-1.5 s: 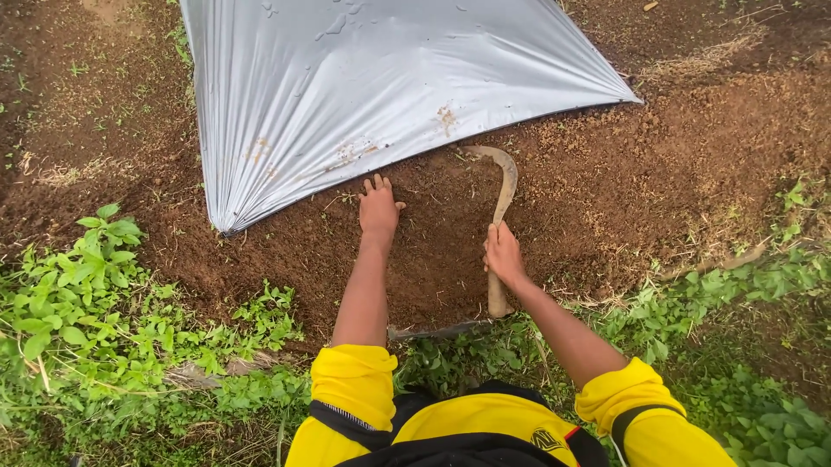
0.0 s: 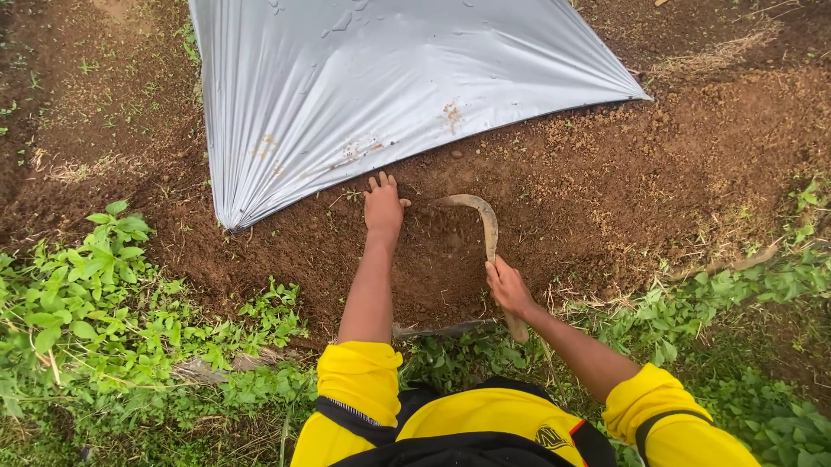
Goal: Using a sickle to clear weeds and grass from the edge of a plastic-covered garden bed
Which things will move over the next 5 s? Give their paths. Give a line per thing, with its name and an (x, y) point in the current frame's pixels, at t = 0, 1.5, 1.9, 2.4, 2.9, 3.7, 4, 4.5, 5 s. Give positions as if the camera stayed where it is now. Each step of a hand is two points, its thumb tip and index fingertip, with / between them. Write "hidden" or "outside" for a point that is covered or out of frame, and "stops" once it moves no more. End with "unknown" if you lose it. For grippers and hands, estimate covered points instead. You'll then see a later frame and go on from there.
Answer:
curved sickle with wooden handle: (491, 236) (416, 211) (404, 244) (431, 287) (451, 320) (374, 330) (307, 276) (235, 242) (247, 261)
left hand: (408, 201)/(389, 177) (370, 334)/(359, 309) (366, 360)/(359, 345) (371, 306)/(353, 294) (391, 325)/(395, 317) (318, 374)/(316, 368) (266, 370)/(261, 362) (224, 351)/(203, 336) (233, 329)/(226, 322)
right hand: (489, 265)/(485, 276) (415, 236)/(415, 246) (413, 261)/(413, 265) (451, 316)/(462, 321) (471, 351)/(483, 361) (394, 339)/(415, 346) (318, 293)/(325, 280) (249, 267)/(258, 251) (261, 282)/(269, 267)

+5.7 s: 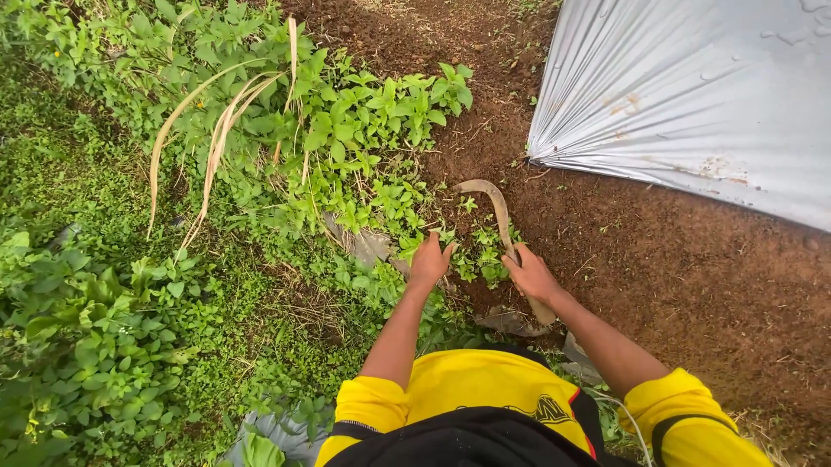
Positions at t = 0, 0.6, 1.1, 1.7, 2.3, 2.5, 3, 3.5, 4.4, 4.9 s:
curved sickle with wooden handle: (503, 221) (484, 211) (476, 216) (484, 221) (481, 225) (489, 187) (501, 193) (504, 200) (496, 208) (509, 217)
left hand: (454, 245)/(438, 237) (443, 246)/(440, 247) (442, 247)/(439, 244) (442, 249)/(438, 244) (440, 250)/(435, 245) (440, 249)/(435, 246) (438, 250)/(436, 250) (444, 246)/(436, 249) (438, 253)/(436, 250) (440, 257)/(437, 252)
right hand: (506, 256)/(508, 252) (488, 245)/(497, 242) (488, 250)/(491, 248) (494, 256)/(502, 248) (495, 258)/(500, 247) (488, 223)/(497, 213) (495, 230)/(506, 221) (500, 237)/(511, 226) (499, 248)/(502, 242) (505, 258)/(507, 256)

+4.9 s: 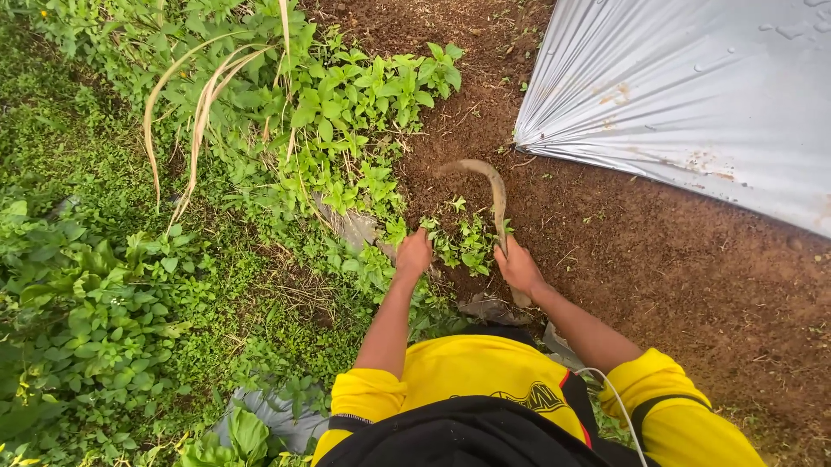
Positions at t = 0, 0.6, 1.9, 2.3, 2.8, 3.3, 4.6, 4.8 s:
curved sickle with wooden handle: (500, 208) (519, 191) (480, 237) (481, 233) (483, 235) (478, 240) (515, 220) (519, 200)
left hand: (429, 245)/(427, 240) (426, 246)/(425, 238) (421, 246)/(422, 246) (425, 258)/(418, 250) (426, 246)/(421, 245) (415, 260)/(409, 254) (456, 236)/(444, 203) (456, 242)/(446, 213)
right hand: (494, 249)/(496, 247) (498, 230)/(499, 230) (482, 276)/(488, 262) (488, 273)/(496, 257) (494, 281)/(501, 264) (492, 285)/(498, 266) (514, 251)/(524, 242) (519, 229)/(527, 220)

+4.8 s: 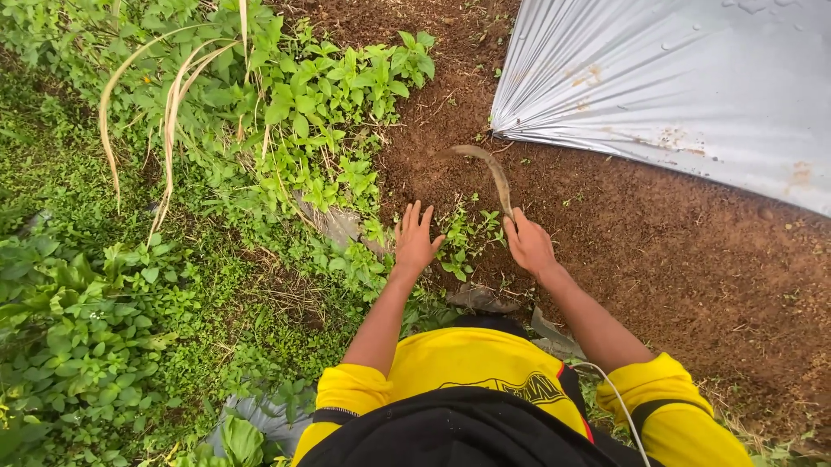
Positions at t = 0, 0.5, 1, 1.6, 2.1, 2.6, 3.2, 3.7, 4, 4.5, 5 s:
curved sickle with wooden handle: (504, 191) (510, 213) (503, 216) (514, 198) (501, 205) (508, 217) (536, 210) (524, 206) (508, 253) (493, 225) (483, 203)
left hand: (443, 235)/(432, 207) (446, 234)/(427, 207) (460, 237)/(428, 208) (429, 246)/(421, 218) (428, 239)/(415, 220) (457, 238)/(440, 206) (456, 240)/(454, 211) (441, 242)/(441, 234) (440, 245)/(440, 240) (436, 249)/(436, 242) (431, 256)/(431, 248)
right hand: (504, 220)/(512, 210) (510, 243)/(515, 236) (499, 248)/(505, 239) (505, 228)/(502, 230) (499, 233)/(500, 234) (505, 248)/(503, 251) (523, 238)/(531, 231) (511, 236)/(509, 239) (507, 281)/(513, 272) (499, 252)/(501, 244) (487, 233)/(491, 225)

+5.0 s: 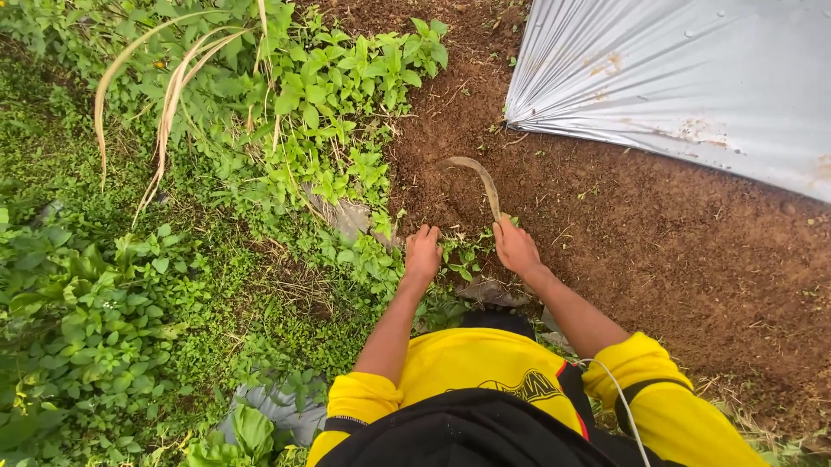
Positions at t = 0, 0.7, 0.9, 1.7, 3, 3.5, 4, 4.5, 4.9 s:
curved sickle with wooden handle: (491, 195) (483, 194) (484, 210) (469, 202) (470, 199) (487, 232) (467, 217) (474, 209) (525, 251)
left hand: (438, 248)/(438, 241) (438, 254)/(436, 246) (436, 256)/(435, 249) (420, 260)/(418, 251) (412, 248)/(403, 235) (412, 265)/(403, 252) (415, 281)/(401, 265) (444, 261)/(434, 244) (456, 258)/(442, 226)
right hand: (495, 225)/(499, 217) (491, 225)/(494, 216) (496, 244)/(499, 232) (484, 232)/(484, 233) (482, 231)/(484, 222) (502, 263)/(501, 253) (487, 248)/(487, 234) (495, 235)/(493, 229) (542, 282)/(543, 272)

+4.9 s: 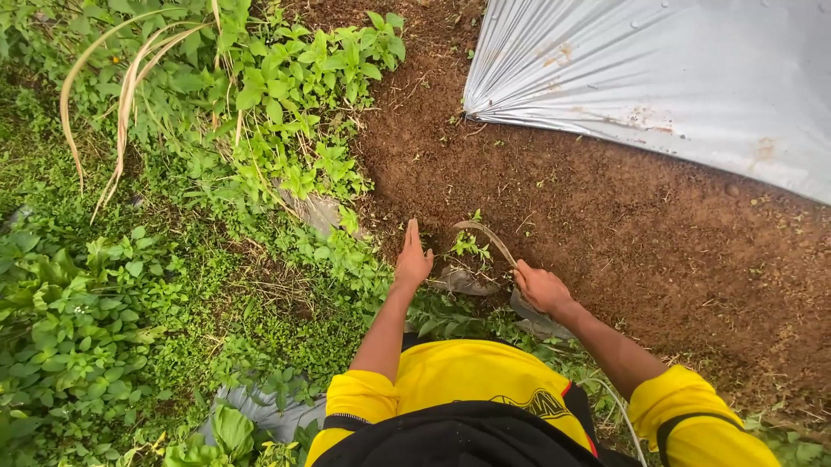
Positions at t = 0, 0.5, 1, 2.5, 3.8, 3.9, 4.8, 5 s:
curved sickle with wooden handle: (499, 244) (463, 213) (490, 228) (522, 263) (579, 329) (581, 331) (577, 339) (575, 335)
left hand: (430, 252)/(416, 221) (431, 252)/(413, 233) (427, 249)/(427, 250) (460, 277)/(461, 251) (473, 297)/(488, 277) (468, 299)/(484, 277) (469, 303)/(479, 277) (466, 303)/(470, 271)
right hand: (515, 274)/(516, 264) (480, 239)/(481, 235) (506, 258)/(505, 247) (534, 294)/(535, 286) (577, 366)/(570, 365) (577, 369)/(571, 369) (571, 372)/(572, 391) (570, 374)/(572, 392)

